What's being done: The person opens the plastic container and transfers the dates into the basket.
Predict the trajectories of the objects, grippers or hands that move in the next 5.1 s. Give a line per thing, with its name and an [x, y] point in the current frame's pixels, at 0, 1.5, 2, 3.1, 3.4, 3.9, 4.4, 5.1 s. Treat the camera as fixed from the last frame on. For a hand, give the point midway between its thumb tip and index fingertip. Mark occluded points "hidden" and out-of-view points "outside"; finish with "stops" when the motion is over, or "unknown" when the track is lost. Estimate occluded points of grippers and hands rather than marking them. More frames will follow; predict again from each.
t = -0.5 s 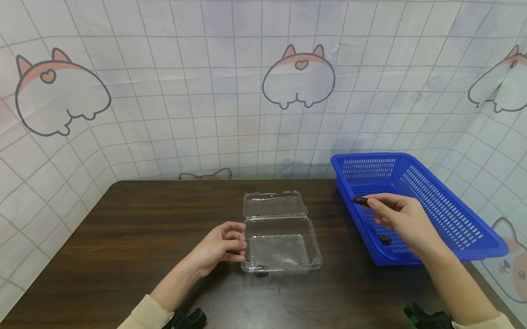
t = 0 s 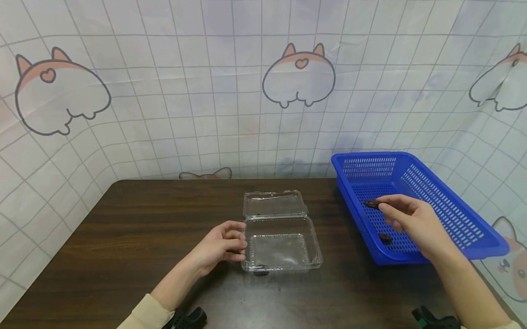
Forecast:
dark brown date: [373, 204] [395, 242] stops
dark brown date: [261, 270] [261, 270] [261, 270] [261, 270] [261, 270] [261, 270] [261, 262] [263, 254]
right hand: [373, 203] [370, 203] [308, 219] [263, 252] [260, 257] [260, 260] [261, 263] [263, 253]

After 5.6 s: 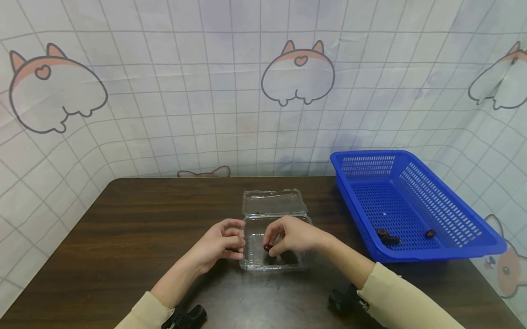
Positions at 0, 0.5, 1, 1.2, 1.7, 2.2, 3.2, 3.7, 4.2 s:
dark brown date: [268, 248] [271, 243] [276, 238] [278, 236] [283, 231] [285, 230] [330, 211] [352, 204] [371, 200]
right hand: [266, 247] [268, 242] [274, 238] [276, 236] [279, 233] [282, 231] [322, 213] [345, 203] [363, 201]

